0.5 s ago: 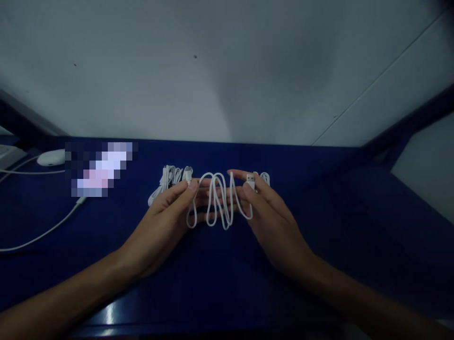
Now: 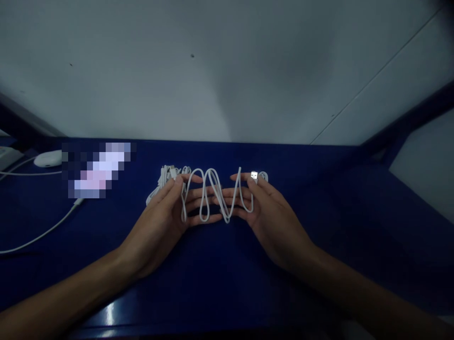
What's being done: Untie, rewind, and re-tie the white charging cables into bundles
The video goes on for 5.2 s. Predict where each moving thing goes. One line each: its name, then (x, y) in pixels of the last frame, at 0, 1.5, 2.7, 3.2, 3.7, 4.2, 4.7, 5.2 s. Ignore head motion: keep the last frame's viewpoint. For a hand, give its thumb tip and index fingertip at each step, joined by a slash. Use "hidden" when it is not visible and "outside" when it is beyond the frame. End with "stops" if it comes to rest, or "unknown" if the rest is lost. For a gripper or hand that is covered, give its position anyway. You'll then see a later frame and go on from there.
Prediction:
white USB charging cable: (216, 195) (218, 211) (213, 216) (210, 213) stops
left hand: (188, 177)/(204, 180) (213, 188)/(226, 175) (203, 186)/(222, 185) (201, 184)/(218, 181) (203, 185)/(220, 182) (200, 186)/(218, 185) (200, 184)/(219, 183) (197, 185)/(217, 181)
right hand: (244, 173)/(229, 177) (223, 193)/(203, 210) (225, 188)/(212, 207) (219, 197)/(230, 230) stops

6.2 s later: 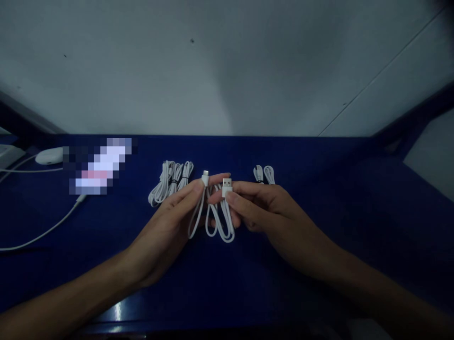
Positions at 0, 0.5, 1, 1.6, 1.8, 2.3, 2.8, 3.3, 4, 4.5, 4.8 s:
white USB charging cable: (214, 211) (214, 211) (220, 218) (220, 225) (220, 225) (221, 226) (224, 224) (223, 225) (222, 227) (214, 203) (212, 200)
left hand: (202, 181)/(224, 178) (206, 183)/(225, 180) (217, 199)/(224, 203) (218, 200)/(228, 205) (219, 200)/(228, 205) (218, 200)/(228, 205) (218, 201)/(228, 204) (218, 200)/(228, 205) (219, 201)/(228, 204) (202, 177)/(208, 188) (201, 177)/(209, 183)
right hand: (223, 191)/(235, 228) (218, 195)/(229, 227) (215, 212)/(239, 220) (215, 216)/(239, 224) (214, 215)/(238, 223) (211, 213)/(239, 222) (213, 211)/(244, 218) (213, 212)/(243, 217) (214, 212)/(242, 218) (226, 181)/(236, 208) (231, 181)/(235, 203)

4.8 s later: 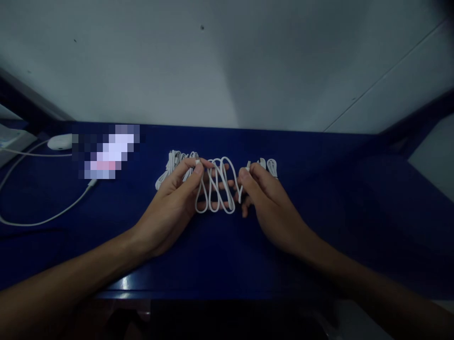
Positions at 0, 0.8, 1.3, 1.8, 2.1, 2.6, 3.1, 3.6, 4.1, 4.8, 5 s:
white USB charging cable: (218, 185) (218, 183) (217, 183) (212, 183) (210, 180) (216, 181) (211, 176) (213, 174) (215, 166) (228, 170) (229, 169)
left hand: (209, 163)/(216, 169) (216, 171)/(228, 169) (214, 167)/(228, 167) (213, 168)/(224, 170) (210, 163)/(222, 165) (209, 162)/(218, 160) (199, 158)/(211, 153) (199, 156)/(209, 154) (187, 153)/(200, 149) (194, 157)/(207, 154) (195, 158)/(209, 157)
right hand: (237, 169)/(239, 190) (228, 176)/(229, 182) (223, 181)/(230, 176) (224, 183)/(233, 180) (225, 181)/(226, 178) (228, 183)/(231, 182) (232, 169)/(223, 171) (233, 168)/(219, 171) (248, 150)/(234, 156) (262, 165)/(244, 170) (263, 164)/(245, 170)

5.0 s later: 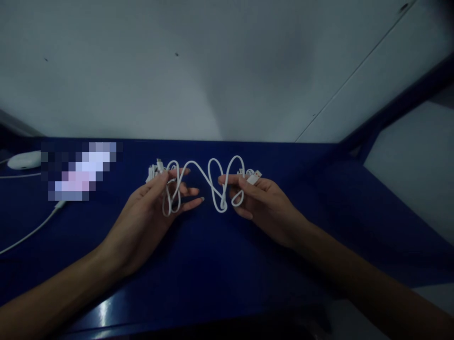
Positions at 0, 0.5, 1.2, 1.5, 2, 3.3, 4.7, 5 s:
white USB charging cable: (206, 183) (206, 189) (202, 196) (200, 197) (202, 200) (219, 210) (210, 197) (206, 199)
left hand: (173, 174)/(187, 172) (180, 176)/(197, 183) (188, 179)/(203, 187) (190, 178)/(206, 185) (196, 189)/(211, 193) (213, 204)/(236, 207) (176, 170)/(191, 187) (176, 169)/(190, 184)
right hand: (236, 177)/(221, 183) (232, 182)/(217, 187) (221, 203)/(213, 208) (217, 212)/(213, 199) (213, 214)/(217, 209) (211, 215)/(218, 205) (233, 200)/(235, 171) (231, 197)/(224, 185)

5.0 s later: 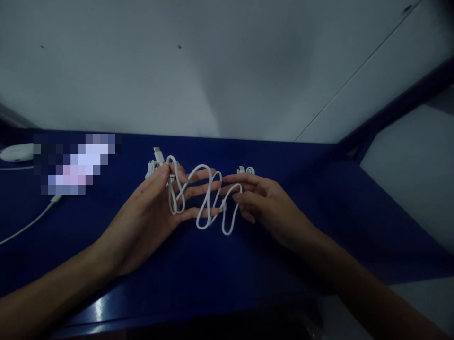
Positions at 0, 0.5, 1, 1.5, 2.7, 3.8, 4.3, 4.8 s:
white USB charging cable: (205, 195) (201, 196) (196, 194) (199, 190) (213, 196) (210, 192) (206, 187) (208, 189)
left hand: (176, 165)/(190, 180) (172, 160)/(186, 180) (170, 159)/(178, 169) (169, 161)/(181, 176) (193, 183)/(205, 177) (192, 181)/(204, 171) (184, 174)/(197, 166) (188, 174)/(203, 168)
right hand: (230, 194)/(223, 182) (224, 200)/(220, 186) (214, 221)/(204, 203) (223, 195)/(218, 191) (221, 191)/(224, 201) (228, 185)/(226, 190) (230, 183)/(225, 187) (234, 176)/(226, 184)

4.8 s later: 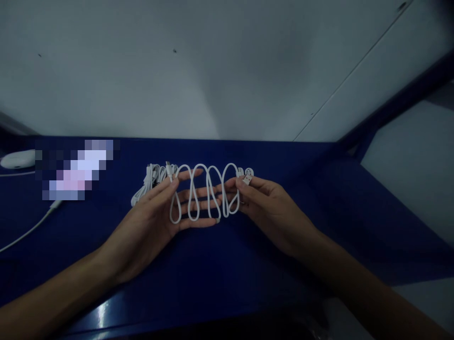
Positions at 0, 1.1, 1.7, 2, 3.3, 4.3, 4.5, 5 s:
left hand: (187, 178)/(202, 171) (186, 176)/(200, 169) (186, 178)/(200, 172) (188, 180)/(200, 173) (192, 187)/(198, 182) (194, 187)/(196, 183) (194, 187)/(196, 181) (191, 182)/(201, 179)

